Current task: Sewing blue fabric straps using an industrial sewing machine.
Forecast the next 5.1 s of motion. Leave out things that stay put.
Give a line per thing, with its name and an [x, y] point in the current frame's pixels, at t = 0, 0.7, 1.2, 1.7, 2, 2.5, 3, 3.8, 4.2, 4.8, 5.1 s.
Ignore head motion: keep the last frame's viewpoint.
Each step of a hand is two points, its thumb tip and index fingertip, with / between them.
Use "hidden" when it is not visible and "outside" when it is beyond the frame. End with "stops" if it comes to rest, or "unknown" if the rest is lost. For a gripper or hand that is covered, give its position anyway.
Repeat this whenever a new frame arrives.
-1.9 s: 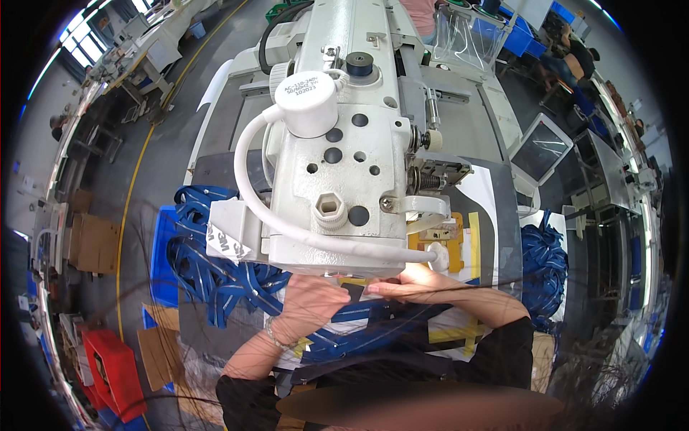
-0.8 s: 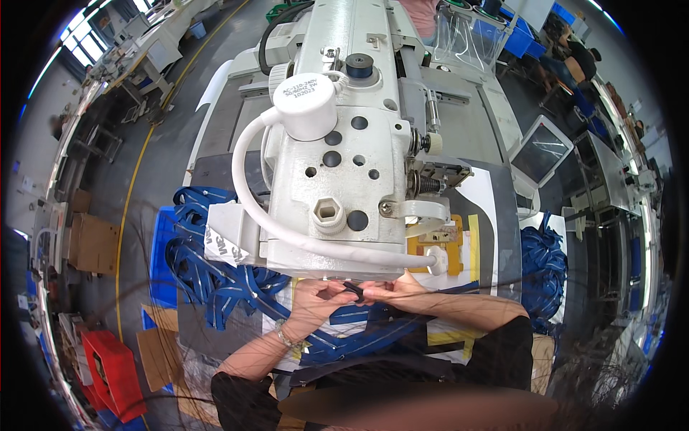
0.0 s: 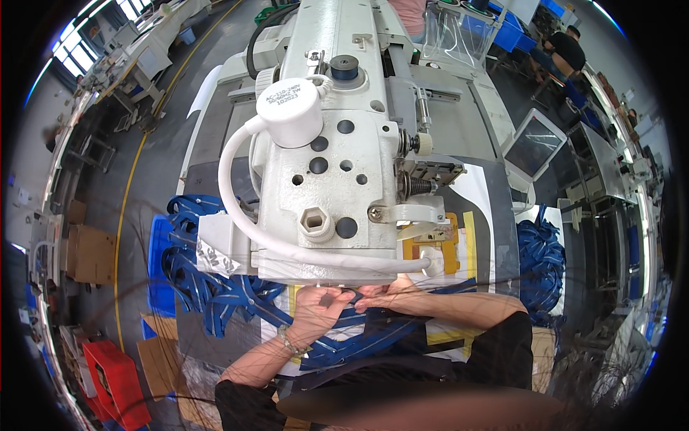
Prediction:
left hand: [351, 296]/[344, 297] [349, 300]/[344, 292] [351, 300]/[350, 297] [350, 297]/[352, 294] [353, 308]/[345, 305] [349, 307]/[346, 304] [348, 293]/[346, 305] [349, 296]/[339, 300] [348, 303]/[343, 288] [357, 316]/[352, 294] [356, 313]/[350, 287]
right hand: [363, 303]/[360, 299] [360, 302]/[360, 301] [361, 297]/[360, 300] [359, 298]/[359, 301] [359, 311]/[366, 309] [355, 302]/[360, 304] [355, 297]/[361, 300] [357, 291]/[372, 295] [356, 275]/[364, 280] [365, 277]/[374, 282] [373, 271]/[366, 260]

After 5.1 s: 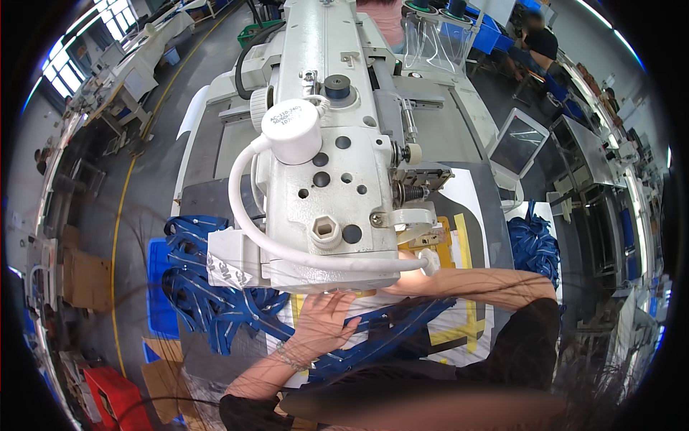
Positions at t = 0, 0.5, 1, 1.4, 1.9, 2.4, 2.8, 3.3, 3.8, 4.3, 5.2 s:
blue zipper strap: [390, 333] [390, 333] [390, 333] [390, 333] [395, 337] [392, 297] [405, 278] [403, 273] [387, 272] [466, 264] [466, 264]
left hand: [358, 321]/[350, 296] [342, 316]/[337, 309] [342, 314]/[338, 310] [345, 317]/[341, 310] [371, 357]/[373, 342] [359, 316]/[360, 311] [357, 323]/[364, 306] [369, 328]/[371, 298] [360, 335]/[378, 319] [356, 340]/[371, 331] [372, 341]/[377, 312]
right hand: [372, 279]/[363, 269] [384, 295]/[364, 286] [380, 297]/[366, 288] [405, 291]/[396, 278] [425, 331]/[424, 321] [452, 280]/[448, 271] [470, 257]/[464, 252] [469, 264]/[464, 259] [407, 259]/[404, 239] [370, 239]/[371, 219] [406, 286]/[388, 276]

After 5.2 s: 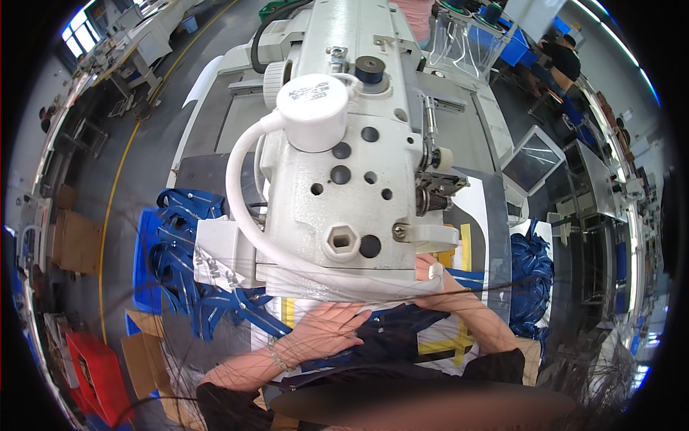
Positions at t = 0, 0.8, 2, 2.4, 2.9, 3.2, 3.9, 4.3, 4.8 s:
right hand: [403, 291]/[386, 279] [404, 297]/[386, 283] [405, 294]/[385, 284] [397, 302]/[387, 295] [397, 299]/[385, 288] [401, 300]/[387, 291] [411, 293]/[394, 285] [405, 292]/[389, 285] [403, 307]/[400, 301]

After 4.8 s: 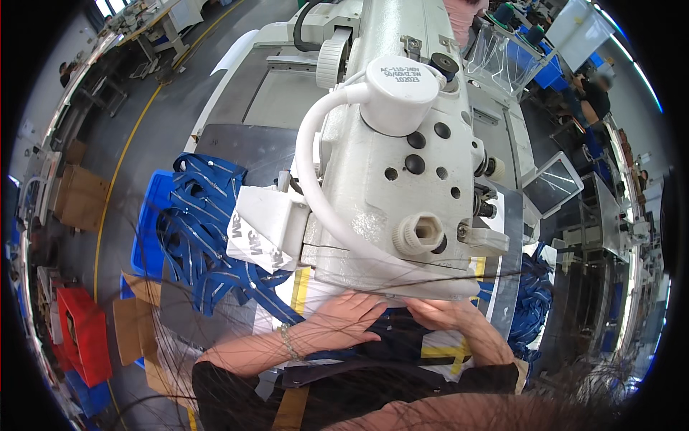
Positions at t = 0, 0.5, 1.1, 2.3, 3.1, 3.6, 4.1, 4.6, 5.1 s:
left hand: [378, 338]/[384, 303] [347, 296]/[351, 282] [340, 289]/[357, 276] [343, 286]/[361, 275] [346, 287]/[362, 277] [343, 288]/[355, 277] [349, 291]/[356, 275] [347, 292]/[351, 268] [350, 286]/[353, 275]
right hand: [412, 308]/[412, 302] [403, 287]/[394, 277] [378, 288]/[364, 273] [399, 291]/[384, 274] [398, 286]/[380, 273] [402, 291]/[382, 278] [391, 298]/[375, 282] [388, 298]/[377, 285] [383, 294]/[375, 285]

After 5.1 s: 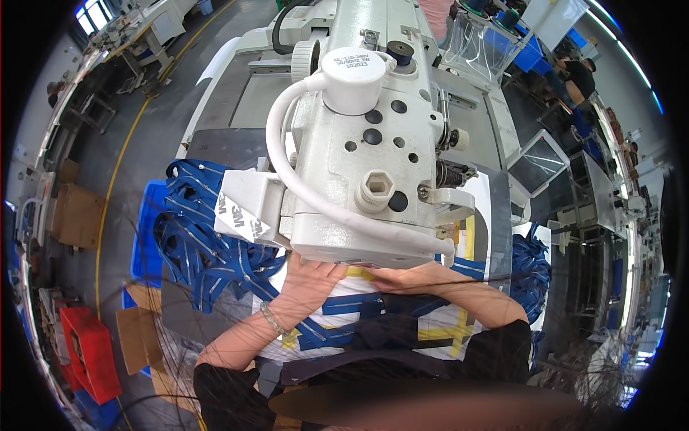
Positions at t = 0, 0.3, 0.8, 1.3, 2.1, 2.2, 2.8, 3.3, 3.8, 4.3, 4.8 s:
left hand: [342, 274]/[344, 263] [335, 279]/[345, 263] [340, 276]/[347, 259] [338, 271]/[346, 256] [325, 268]/[328, 247] [324, 264]/[326, 241] [320, 258]/[321, 227] [330, 267]/[329, 228] [341, 282]/[334, 253] [330, 276]/[331, 251] [332, 277]/[335, 251]
right hand: [376, 280]/[367, 272] [376, 281]/[370, 271] [376, 278]/[372, 264] [372, 276]/[366, 264] [379, 263]/[366, 261] [379, 266]/[367, 261] [365, 270]/[360, 242] [375, 274]/[369, 256] [383, 252]/[384, 241] [386, 274]/[377, 259] [375, 278]/[367, 266]

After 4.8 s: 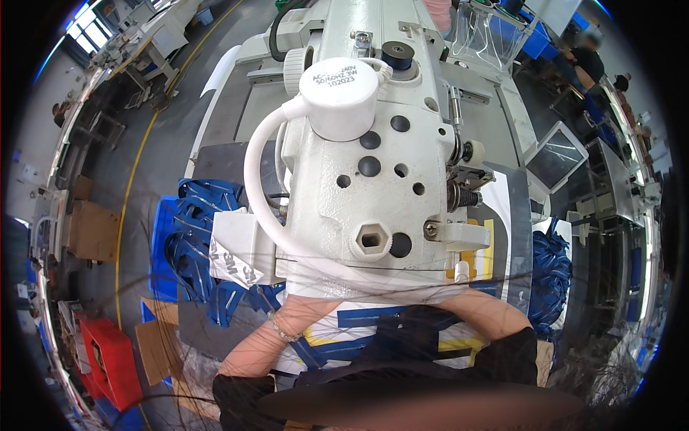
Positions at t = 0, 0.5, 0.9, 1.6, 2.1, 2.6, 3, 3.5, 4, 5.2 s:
blue zipper strap: [381, 316] [381, 316] [381, 316] [373, 330] [371, 328] [374, 334] [378, 341] [380, 341] [381, 339] [370, 324]
left hand: [348, 289]/[350, 262] [349, 290]/[350, 264] [348, 291]/[349, 273] [360, 315]/[364, 324] [362, 317]/[368, 314] [365, 317]/[368, 310] [353, 316]/[362, 303] [339, 321]/[353, 305] [339, 323]/[353, 307] [351, 320]/[352, 307]
right hand: [391, 290]/[383, 278] [390, 285]/[382, 276] [397, 296]/[395, 296] [391, 357]/[361, 352] [388, 356]/[362, 349] [379, 329]/[384, 325] [378, 330]/[378, 325] [381, 333]/[371, 327] [382, 325]/[376, 326] [377, 321]/[368, 315]

